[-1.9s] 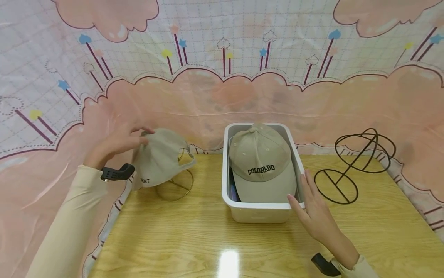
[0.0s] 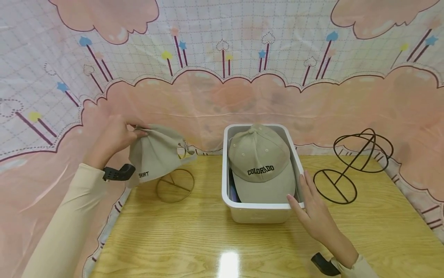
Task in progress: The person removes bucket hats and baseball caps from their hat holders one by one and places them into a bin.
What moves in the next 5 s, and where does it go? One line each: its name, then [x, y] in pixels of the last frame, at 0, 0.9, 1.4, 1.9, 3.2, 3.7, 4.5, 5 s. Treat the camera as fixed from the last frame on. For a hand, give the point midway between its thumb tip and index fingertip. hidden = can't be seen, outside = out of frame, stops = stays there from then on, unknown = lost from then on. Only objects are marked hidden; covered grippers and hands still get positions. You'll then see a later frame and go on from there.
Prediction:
beige SPORT baseball cap: [156, 154] [144, 154] [142, 154] [137, 150] [137, 122] [153, 118] [186, 121] [225, 134]
left hand: [144, 131] [124, 135] [122, 137] [113, 131] [111, 79] [132, 68] [166, 67] [207, 83]

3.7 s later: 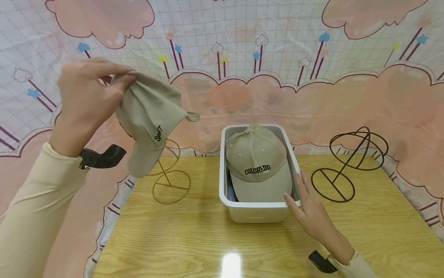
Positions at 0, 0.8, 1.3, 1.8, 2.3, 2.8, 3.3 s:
beige SPORT baseball cap: [149, 120] [181, 122] [220, 135] [253, 146] [257, 158] [254, 159] [256, 162]
left hand: [128, 71] [161, 70] [201, 85] [231, 105] [251, 116] [256, 133] [258, 143]

